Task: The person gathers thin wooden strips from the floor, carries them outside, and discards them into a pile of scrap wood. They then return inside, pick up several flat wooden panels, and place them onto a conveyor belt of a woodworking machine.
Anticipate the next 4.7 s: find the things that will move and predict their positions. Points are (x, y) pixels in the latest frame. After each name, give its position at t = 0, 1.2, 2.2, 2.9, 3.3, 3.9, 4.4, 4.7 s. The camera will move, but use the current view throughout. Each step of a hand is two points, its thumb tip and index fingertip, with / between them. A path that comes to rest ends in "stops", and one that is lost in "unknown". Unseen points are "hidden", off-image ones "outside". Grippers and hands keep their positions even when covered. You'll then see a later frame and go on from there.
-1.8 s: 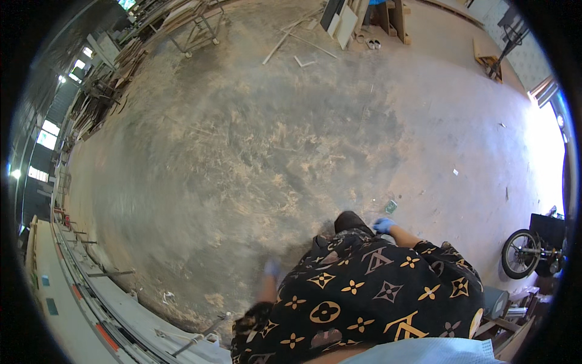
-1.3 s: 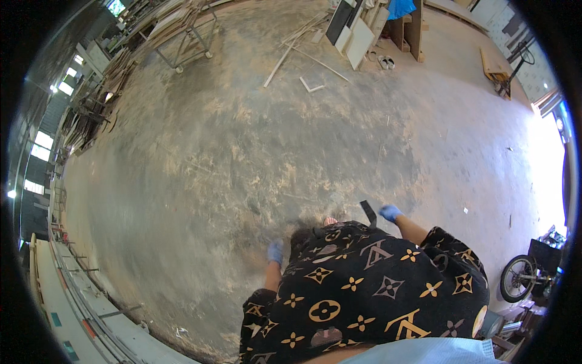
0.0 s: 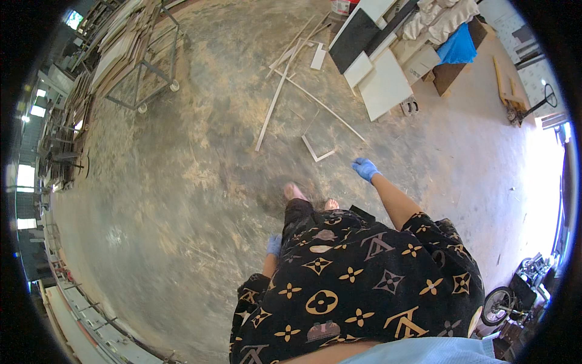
short L-shaped wooden offcut: (315, 157) (315, 157) (315, 157) (297, 134) (277, 107) (255, 91) (245, 85) (246, 85)
left hand: (283, 234)/(282, 235) (254, 88)/(254, 90) (243, 65)/(245, 66) (264, 74)/(266, 75) (268, 72)/(270, 70) (265, 59)/(264, 60) stops
right hand: (350, 165)/(354, 162) (319, 90)/(323, 94) (270, 80)/(276, 87) (291, 101)/(296, 102) (274, 67)/(277, 72) (289, 64)/(292, 65) (270, 75)/(278, 76) (277, 78)/(282, 78)

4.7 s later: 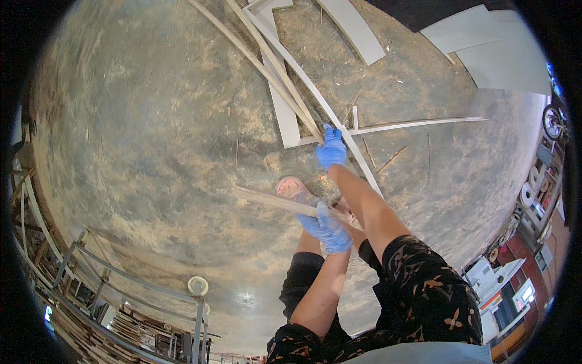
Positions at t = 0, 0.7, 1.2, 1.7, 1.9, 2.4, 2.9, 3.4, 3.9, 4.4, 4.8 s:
short L-shaped wooden offcut: (286, 205) (285, 202) (290, 202) (255, 274) (247, 318) (223, 346) (432, 300) (516, 251) (537, 166) hidden hidden
bundle of long thin wooden strips: (300, 107) (309, 96) (301, 118) (319, 154) (338, 173) (468, 331) (491, 320) (501, 316) (548, 280) hidden hidden
left hand: (320, 202)/(312, 200) (323, 201)/(302, 195) (324, 204)/(315, 199) (284, 271)/(268, 262) (267, 316)/(245, 302) (254, 350)/(238, 341) (397, 319)/(392, 311) (497, 272)/(500, 259) (526, 190)/(525, 176) unknown
right hand: (322, 142)/(326, 128) (331, 125)/(333, 108) (333, 145)/(335, 133) (389, 232)/(391, 210) (415, 302)/(417, 278) outside outside (478, 359)/(481, 349) unknown

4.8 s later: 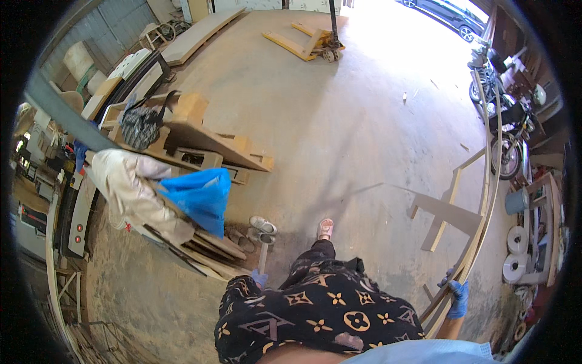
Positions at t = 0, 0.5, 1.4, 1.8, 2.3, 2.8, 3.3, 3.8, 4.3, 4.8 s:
short L-shaped wooden offcut: (263, 258) (337, 110) (350, 56) (372, 37) (358, 48) (379, 14) (365, 28) (367, 4) (362, 10) outside
bundle of long thin wooden strips: (482, 223) (473, 111) (441, 32) (435, 22) (424, 10) (423, 7) outside outside outside outside
left hand: (267, 273)/(259, 271) (337, 121)/(331, 121) (355, 61)/(348, 62) (374, 41)/(369, 41) (363, 50)/(359, 52) (380, 17)/(377, 17) (371, 29)/(368, 31) (370, 6)/(367, 6) (366, 11)/(363, 12) outside
right hand: (451, 284)/(454, 270) (463, 150)/(463, 146) (439, 46)/(440, 48) (434, 33)/(434, 35) (423, 18)/(424, 20) (423, 12)/(423, 13) (410, 0)/(410, 1) outside outside outside

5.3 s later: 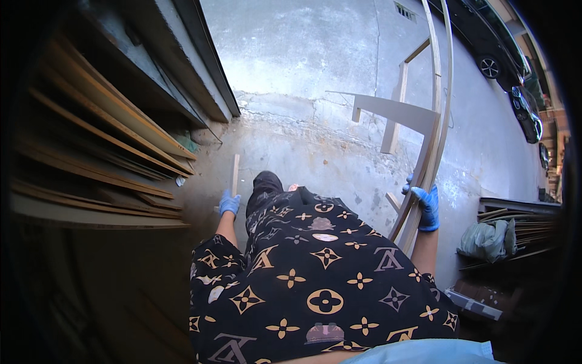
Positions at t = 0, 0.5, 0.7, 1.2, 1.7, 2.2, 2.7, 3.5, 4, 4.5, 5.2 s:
short L-shaped wooden offcut: (235, 176) (229, 127) (240, 82) (244, 55) (204, 38) (180, 25) (162, 39) (131, 32) (99, 40) (97, 42) (73, 53)
bundle of long thin wooden strips: (436, 127) (403, 42) (388, 22) outside outside outside outside outside outside outside (83, 13)
left hand: (238, 195)/(228, 190) (230, 145)/(224, 141) (240, 96)/(235, 93) (249, 64)/(242, 67) (210, 41)/(206, 46) (189, 24)/(186, 28) (171, 36)/(170, 37) (137, 27)/(136, 31) (105, 37)/(103, 40) (101, 38)/(101, 41) (76, 51)/(74, 54)
right hand: (416, 190)/(413, 179) (389, 84)/(390, 81) (375, 53)/(375, 53) outside outside outside outside outside outside outside (87, 13)/(87, 13)

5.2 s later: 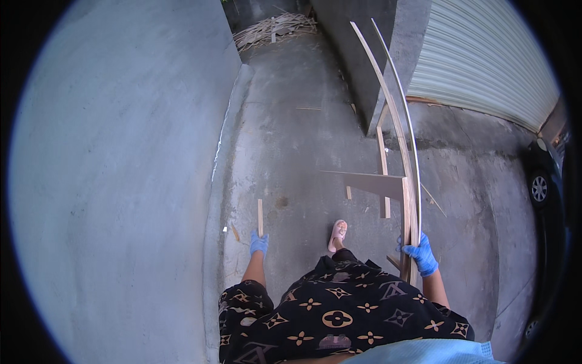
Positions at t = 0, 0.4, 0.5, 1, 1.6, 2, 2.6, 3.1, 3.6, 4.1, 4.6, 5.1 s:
short L-shaped wooden offcut: (260, 218) (269, 206) (267, 215) (252, 124) (268, 102) (263, 74) (269, 58) (266, 35) hidden hidden hidden hidden
bundle of long thin wooden strips: (410, 185) (367, 83) (357, 72) (332, 41) (319, 20) (316, 12) (314, 6) (308, 6) (310, 0) outside outside outside
left hand: (266, 237)/(258, 232) (275, 215)/(272, 217) (275, 220)/(270, 223) (255, 131)/(250, 131) (272, 104)/(269, 106) (266, 76)/(262, 78) (273, 58)/(270, 61) (268, 34)/(266, 36) (288, 7)/(287, 6) (282, 33)/(282, 35) (277, 24)/(276, 25) (282, 30)/(282, 33)
right hand: (404, 248)/(404, 234) (375, 120)/(373, 116) (364, 103)/(363, 100) (331, 60)/(331, 59) (319, 30)/(320, 30) (314, 20)/(315, 20) (313, 12)/(314, 13) (306, 11)/(307, 11) (307, 5)/(308, 5) outside outside outside

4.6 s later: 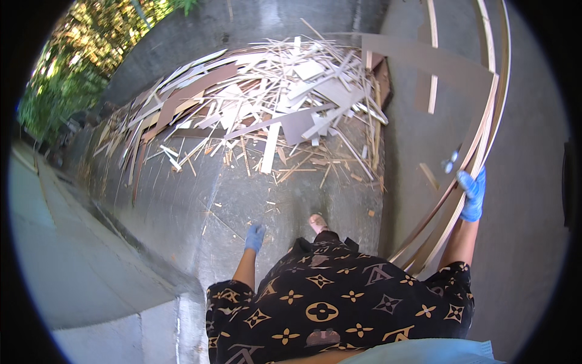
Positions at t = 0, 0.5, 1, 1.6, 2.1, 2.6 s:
bundle of long thin wooden strips: (493, 96) (340, 39) hidden hidden hidden hidden
left hand: (263, 229)/(260, 226) (271, 273)/(270, 274) (304, 285)/(303, 287) (292, 334)/(295, 334) outside outside
right hand: (459, 171)/(460, 146) (284, 56)/(283, 44) (284, 241)/(278, 238) (225, 294)/(219, 290) (97, 345)/(88, 346) unknown

